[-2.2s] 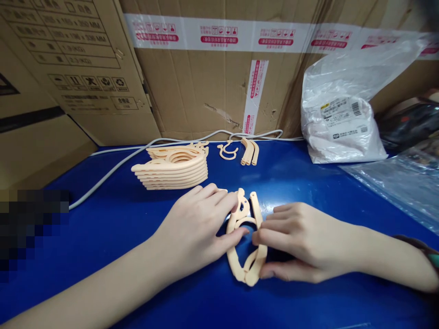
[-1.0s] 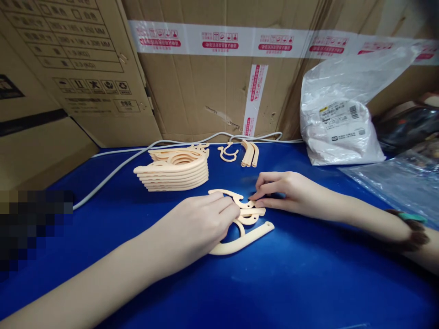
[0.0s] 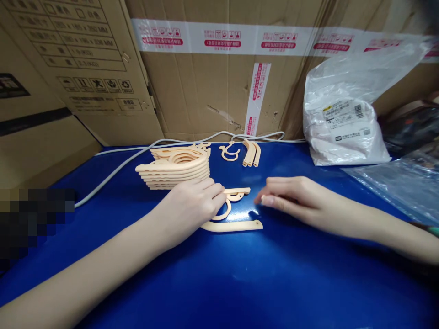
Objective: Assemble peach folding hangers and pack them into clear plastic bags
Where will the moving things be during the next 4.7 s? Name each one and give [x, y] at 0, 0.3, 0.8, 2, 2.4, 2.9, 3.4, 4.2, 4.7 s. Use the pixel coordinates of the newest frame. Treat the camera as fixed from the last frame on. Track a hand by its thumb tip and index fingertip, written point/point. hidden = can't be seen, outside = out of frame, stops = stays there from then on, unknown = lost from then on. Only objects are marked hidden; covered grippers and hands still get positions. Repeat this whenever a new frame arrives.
peach folding hanger: [225, 212] [226, 211] [227, 209] [233, 202] [234, 202] [235, 202] [235, 203] [237, 204] [240, 231]
small peach hanger extension piece: [266, 187] [264, 195] [261, 207] [264, 196] [270, 199] [269, 203] [268, 207] [273, 212] [302, 243]
left hand: [215, 199]/[219, 200] [216, 200]/[230, 193] [226, 213]/[236, 199] [245, 215]/[232, 222] [245, 210]/[238, 213] [243, 212]/[248, 206] [243, 214]/[245, 211] [245, 219]/[243, 222] [239, 213]/[247, 209]
right hand: [263, 199]/[260, 209] [263, 215]/[257, 216] [265, 211]/[268, 216] [266, 199]/[269, 207] [258, 210]/[271, 216] [262, 209]/[267, 212] [262, 211]/[263, 208] [263, 216]/[266, 215] [277, 273]/[290, 237]

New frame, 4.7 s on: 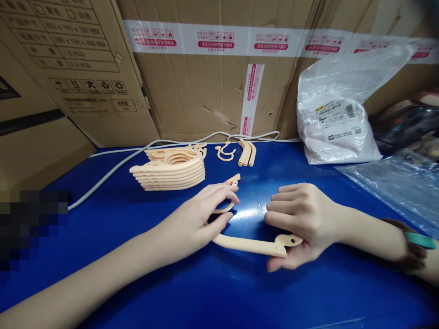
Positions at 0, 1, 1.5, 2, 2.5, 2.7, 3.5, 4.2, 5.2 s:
peach folding hanger: [233, 230] [232, 224] [232, 226] [233, 217] [232, 220] [231, 221] [243, 226] [241, 199] [168, 143]
small peach hanger extension piece: [291, 240] [252, 220] [251, 232] [252, 218] [251, 212] [249, 211] [225, 225] [224, 212] hidden
left hand: [232, 213]/[240, 208] [229, 206]/[235, 193] [230, 210]/[236, 194] [232, 212]/[236, 196] [218, 208]/[236, 202] [218, 210]/[241, 203] [235, 242]/[242, 195] [235, 224]/[241, 179] [156, 150]/[170, 127]
right hand: [267, 270]/[281, 234] [262, 254]/[257, 225] [261, 265]/[250, 236] [264, 230]/[249, 224] [261, 220]/[245, 215] [261, 215]/[243, 211] [256, 226]/[241, 211] [257, 189]/[266, 198] [255, 229]/[239, 203]

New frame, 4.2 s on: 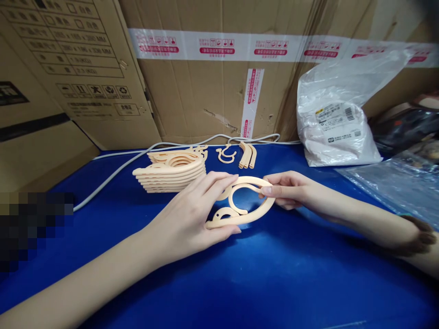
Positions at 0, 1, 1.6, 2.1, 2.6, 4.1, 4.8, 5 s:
peach folding hanger: [241, 201] [171, 145] [172, 155] [172, 156] stops
left hand: [236, 226]/[242, 181] [159, 153]/[172, 131] [167, 167]/[175, 141] [166, 167]/[175, 142] [165, 168]/[175, 142] [163, 167]/[172, 131] [237, 225]/[237, 194] [236, 225]/[236, 194]
right hand: [257, 191]/[266, 200] [256, 231]/[240, 205] [256, 230]/[239, 205] [256, 230]/[240, 205] [255, 230]/[239, 205] [256, 230]/[239, 205] [255, 231]/[241, 192] [255, 231]/[242, 192]

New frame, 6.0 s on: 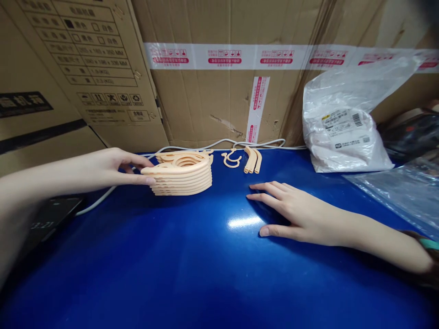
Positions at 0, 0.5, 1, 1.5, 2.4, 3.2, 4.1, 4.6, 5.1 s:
peach hanger hook: [231, 162] [231, 162] [231, 162] [231, 162] [231, 162] [227, 159] [253, 204] [255, 197] [254, 203]
left hand: [158, 142]/[148, 153] [155, 182]/[156, 178] [157, 177]/[155, 167] [222, 197]/[227, 183] [238, 228]/[241, 201] [237, 227]/[240, 201] [233, 202]/[237, 201] [241, 198]/[237, 202] [244, 204]/[239, 206]

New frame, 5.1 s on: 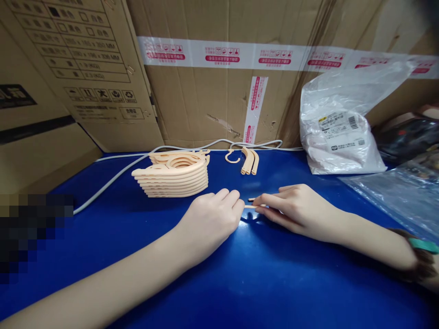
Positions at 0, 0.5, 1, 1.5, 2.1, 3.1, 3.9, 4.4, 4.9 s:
peach hanger hook: [250, 207] [271, 174] [284, 168] [274, 174] [265, 189] [261, 193] [264, 189] stops
curved peach hanger arm: [256, 160] [256, 160] [259, 183] [254, 192] [227, 204] [236, 210] [242, 215] [238, 209] [240, 210]
left hand: [240, 207]/[236, 209] [239, 218]/[236, 216] [256, 241]/[262, 209] [252, 222]/[247, 208] [246, 223]/[225, 228] [237, 215]/[232, 221] [239, 220]/[245, 218] [239, 214]/[238, 212] [240, 215]/[240, 213]
right hand: [261, 209]/[261, 211] [264, 171]/[260, 174] [273, 167]/[258, 172] [267, 175]/[254, 169] [268, 194]/[246, 172] [256, 207]/[248, 192] [259, 199]/[253, 185] [259, 193]/[253, 189] [258, 198]/[249, 195]

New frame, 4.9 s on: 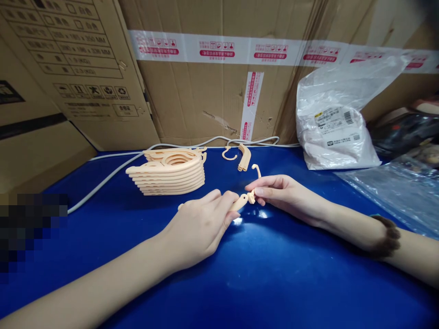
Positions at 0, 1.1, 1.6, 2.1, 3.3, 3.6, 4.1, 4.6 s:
peach hanger hook: [257, 183] [260, 180] [262, 181] [261, 181] [252, 192] [250, 194] [249, 195] [242, 191]
curved peach hanger arm: [236, 206] [214, 211] [215, 212] [215, 212] [222, 237] [223, 237] [221, 238] [214, 238]
bunch of small peach hanger pieces: [193, 151] [193, 151] [193, 151] [193, 151] [202, 158] [204, 159] [213, 157] [214, 157]
left hand: [235, 211]/[237, 209] [242, 214]/[235, 209] [239, 216]/[235, 212] [239, 216]/[234, 211] [250, 221]/[247, 228] [249, 220]/[245, 228] [250, 221]/[245, 228] [241, 215]/[243, 218]
right hand: [254, 194]/[245, 191] [251, 194]/[248, 198] [253, 193]/[250, 199] [250, 194]/[248, 201] [187, 157]/[184, 162] [198, 159]/[197, 163] [216, 150]/[211, 148] [223, 151]/[213, 151]

